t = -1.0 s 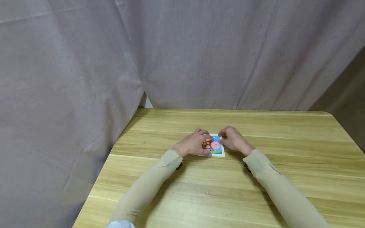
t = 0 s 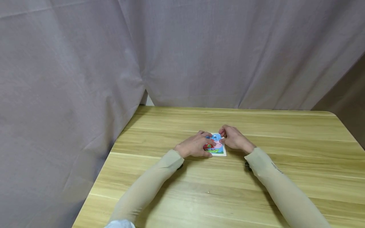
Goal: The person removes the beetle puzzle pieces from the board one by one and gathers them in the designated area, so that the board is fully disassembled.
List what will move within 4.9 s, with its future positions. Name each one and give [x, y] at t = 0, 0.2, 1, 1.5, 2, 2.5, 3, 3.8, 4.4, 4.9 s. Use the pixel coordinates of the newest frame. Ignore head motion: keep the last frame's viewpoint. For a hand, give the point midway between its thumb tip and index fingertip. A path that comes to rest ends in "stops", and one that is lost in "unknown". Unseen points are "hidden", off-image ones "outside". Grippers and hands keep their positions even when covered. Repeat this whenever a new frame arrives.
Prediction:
blue sky corner puzzle piece: [217, 137] [216, 137] [216, 137] [225, 135] [243, 133] [256, 133] [260, 134] stops
right hand: [225, 137] [224, 137] [224, 137] [233, 134] [249, 132] [262, 132] [266, 133] [265, 133] [241, 137] [228, 142]

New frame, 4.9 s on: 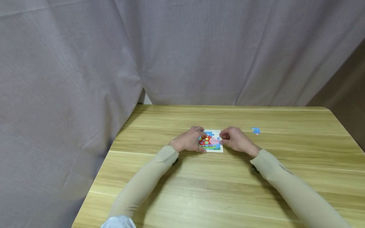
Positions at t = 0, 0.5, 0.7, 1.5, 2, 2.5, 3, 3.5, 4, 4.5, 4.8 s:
pink beetle face puzzle piece: [216, 141] [215, 141] [215, 141] [215, 140] [215, 140] [217, 139] [228, 138] [240, 139] [252, 140] [258, 140] [259, 140]
right hand: [225, 139] [223, 141] [223, 140] [223, 140] [223, 140] [225, 139] [234, 138] [247, 141] [259, 140] [264, 140] [265, 140]

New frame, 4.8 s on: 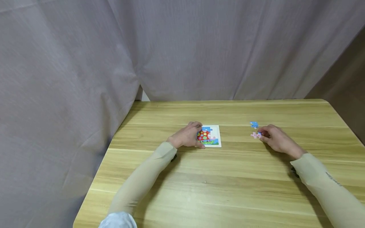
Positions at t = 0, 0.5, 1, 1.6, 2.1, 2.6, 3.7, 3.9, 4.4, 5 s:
right hand: [263, 135] [264, 135] [258, 133] [235, 134] [222, 142] [222, 142] [222, 142] [222, 142] [222, 142] [226, 142]

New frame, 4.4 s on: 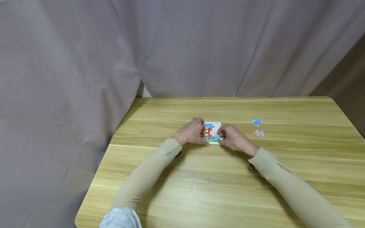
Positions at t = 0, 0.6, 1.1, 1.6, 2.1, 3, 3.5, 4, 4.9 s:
blue and green corner puzzle piece: [217, 137] [221, 138] [232, 139] [244, 139] [257, 143] [264, 144] stops
right hand: [224, 139] [229, 140] [240, 140] [251, 142] [263, 144] [272, 146] [268, 142] [245, 135] [221, 126]

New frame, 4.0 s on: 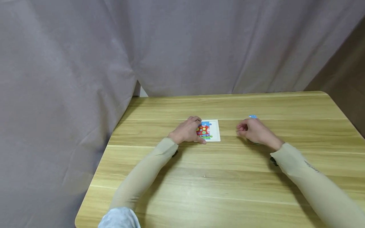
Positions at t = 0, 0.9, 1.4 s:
right hand: [242, 132] [218, 124] [216, 124]

